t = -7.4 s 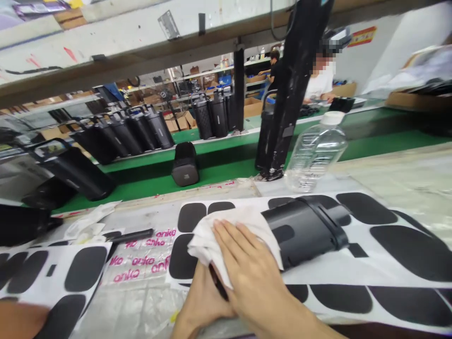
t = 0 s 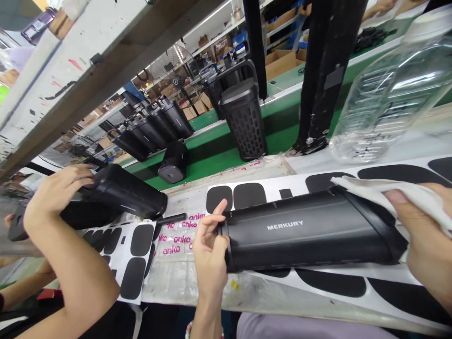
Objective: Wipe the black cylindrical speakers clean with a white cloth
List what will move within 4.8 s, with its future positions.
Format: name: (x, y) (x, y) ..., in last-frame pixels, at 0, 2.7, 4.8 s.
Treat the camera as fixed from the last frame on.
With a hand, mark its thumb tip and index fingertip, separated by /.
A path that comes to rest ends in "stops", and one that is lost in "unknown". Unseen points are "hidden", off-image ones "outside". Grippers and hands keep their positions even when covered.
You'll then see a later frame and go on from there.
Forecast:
black cylindrical speaker with handle: (305, 231) (293, 312) (247, 261)
white cloth: (399, 200) hidden (357, 223)
left hand: (228, 232)/(223, 222) (279, 277)/(240, 298) (112, 205)/(3, 170)

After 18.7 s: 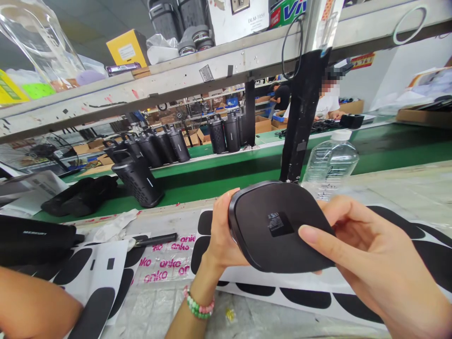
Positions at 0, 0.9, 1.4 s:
black adhesive pad with square cutout: (284, 227) (283, 226) (272, 223)
right hand: (297, 229)/(321, 233) (294, 237)/(321, 236) (278, 215)/(286, 173)

